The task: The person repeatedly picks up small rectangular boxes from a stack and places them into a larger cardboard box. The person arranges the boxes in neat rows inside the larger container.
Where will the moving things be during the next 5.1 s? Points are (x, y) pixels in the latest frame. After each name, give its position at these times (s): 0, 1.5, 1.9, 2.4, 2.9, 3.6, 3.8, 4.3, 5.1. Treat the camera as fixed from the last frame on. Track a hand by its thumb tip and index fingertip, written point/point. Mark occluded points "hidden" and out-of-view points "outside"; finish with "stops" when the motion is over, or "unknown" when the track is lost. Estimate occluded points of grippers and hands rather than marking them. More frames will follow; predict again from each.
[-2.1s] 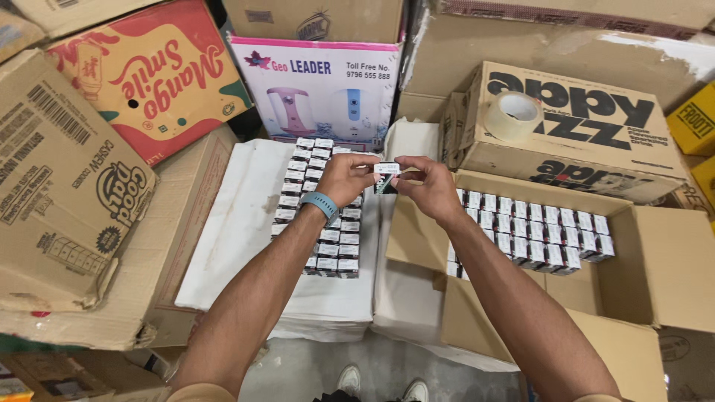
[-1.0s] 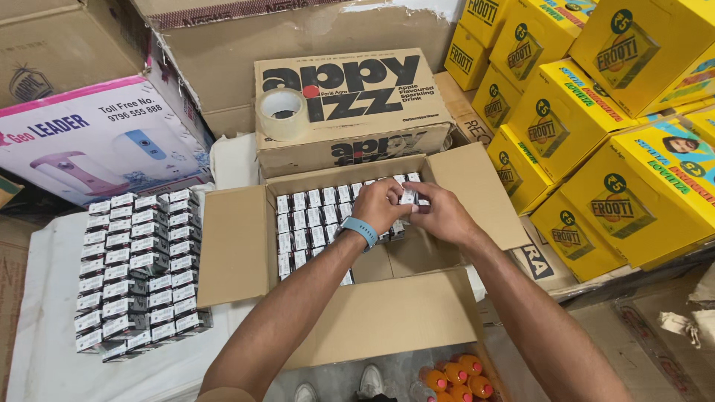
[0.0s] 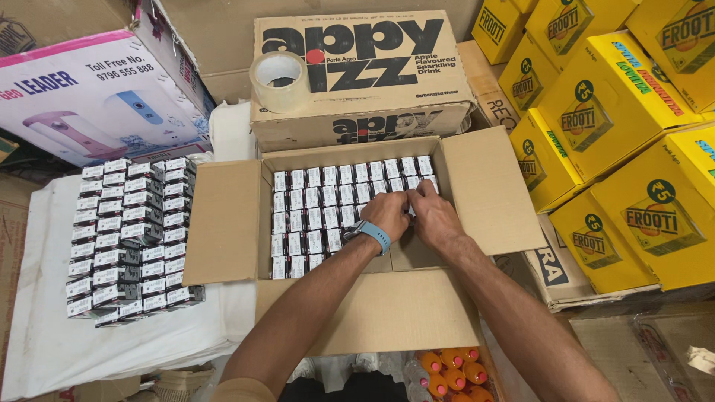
small black and white drink carton: (137, 234) (137, 234) (137, 234) (137, 234) (135, 235) (119, 225) (110, 220) (161, 201) (347, 193)
left hand: (405, 217)/(407, 211) (196, 215)/(202, 171) (85, 247)/(83, 205) (68, 261)/(74, 239) (106, 253)/(107, 235) (87, 238)/(90, 214) (74, 236)/(71, 212) (132, 215)/(128, 190) (332, 206)/(331, 177)
right hand: (418, 218)/(408, 200) (259, 203)/(257, 160) (142, 230)/(130, 189) (105, 244)/(97, 224) (125, 250)/(115, 227) (101, 237)/(95, 216) (101, 230)/(86, 207) (157, 215)/(139, 188) (357, 205)/(352, 179)

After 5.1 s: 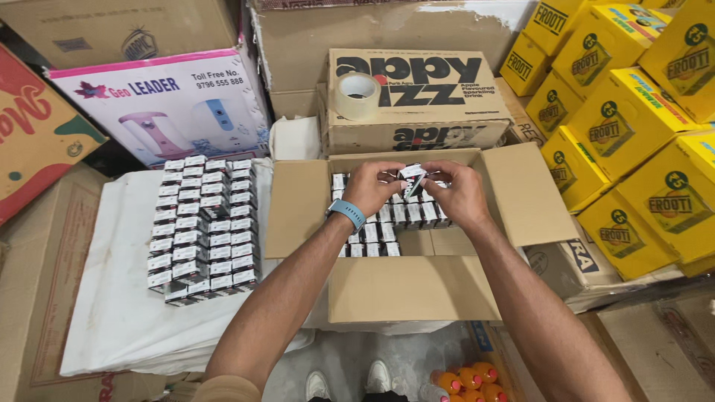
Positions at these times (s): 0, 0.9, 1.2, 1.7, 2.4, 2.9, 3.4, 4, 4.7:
small black and white drink carton: (412, 179) (479, 206) (474, 211) (468, 220) (473, 215) stops
left hand: (405, 185)/(404, 162) (476, 206)/(480, 200) (471, 214)/(476, 205) (473, 222)/(478, 211) (426, 193)/(431, 181) (357, 198)/(349, 177) (244, 231)/(240, 204) (183, 241)/(184, 218) (192, 230)/(187, 204)
right hand: (427, 184)/(425, 163) (495, 216)/(483, 195) (497, 213)/(478, 197) (500, 212)/(482, 204) (444, 197)/(447, 167) (371, 194)/(366, 165) (270, 226)/(261, 198) (210, 236)/(204, 212) (200, 227)/(201, 198)

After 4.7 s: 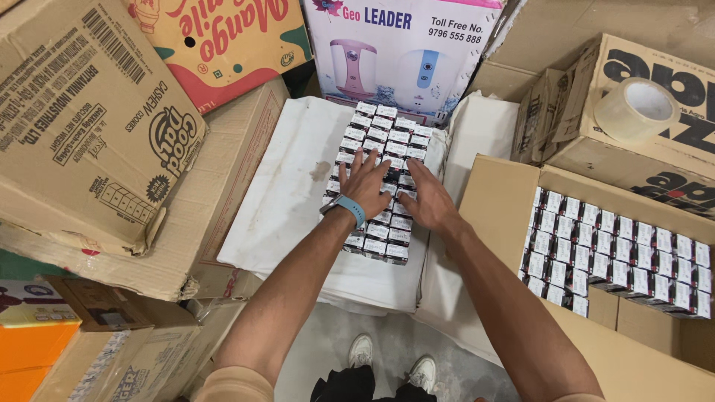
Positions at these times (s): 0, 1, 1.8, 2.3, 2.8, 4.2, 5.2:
small black and white drink carton: (392, 164) (393, 168) (523, 204) (626, 260) (676, 289) (600, 294) (598, 294)
left hand: (388, 193)/(389, 162) (387, 168)/(395, 145) (524, 215)/(535, 189) (641, 271)/(655, 250) (709, 312)/(711, 288) (615, 301)/(618, 298) (618, 308)/(617, 302)
right hand: (400, 195)/(406, 163) (398, 180)/(398, 158) (562, 223)/(562, 195) (690, 292)/(699, 265) outside (631, 325)/(629, 292) (638, 333)/(628, 295)

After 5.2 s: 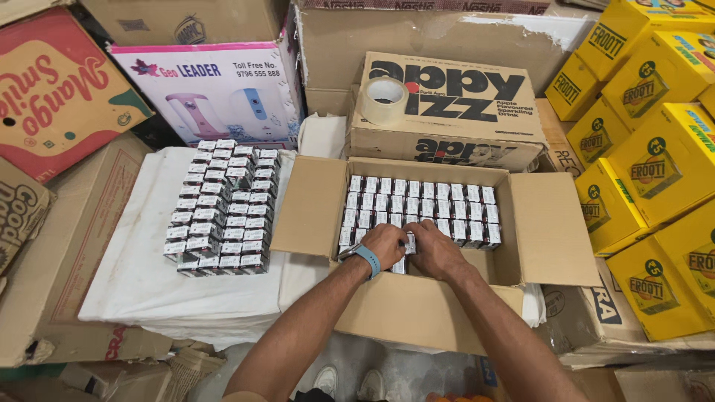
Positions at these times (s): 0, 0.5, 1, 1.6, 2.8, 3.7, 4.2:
small black and white drink carton: (237, 175) (237, 175) (237, 175) (237, 175) (237, 177) (238, 166) (289, 159)
left hand: (404, 245)/(408, 242) (353, 212)/(360, 203) (247, 206)/(251, 185) (208, 205)/(214, 186) (217, 193)/(215, 176) (204, 163)/(211, 146) (257, 154)/(263, 138)
right hand: (417, 259)/(404, 232) (361, 212)/(358, 185) (263, 201)/(265, 169) (223, 204)/(226, 174) (222, 188)/(229, 161) (218, 160)/(221, 145) (272, 163)/(276, 140)

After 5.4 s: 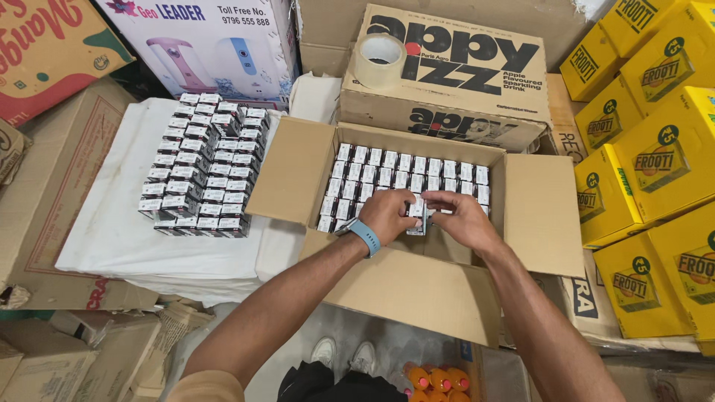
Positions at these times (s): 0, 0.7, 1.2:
small black and white drink carton: (416, 212) (411, 223) (411, 227)
left hand: (417, 225)/(415, 203) (399, 231)/(408, 212) (400, 238)/(405, 222)
right hand: (435, 217)/(423, 193) (415, 237)/(407, 209) (416, 242)/(409, 208)

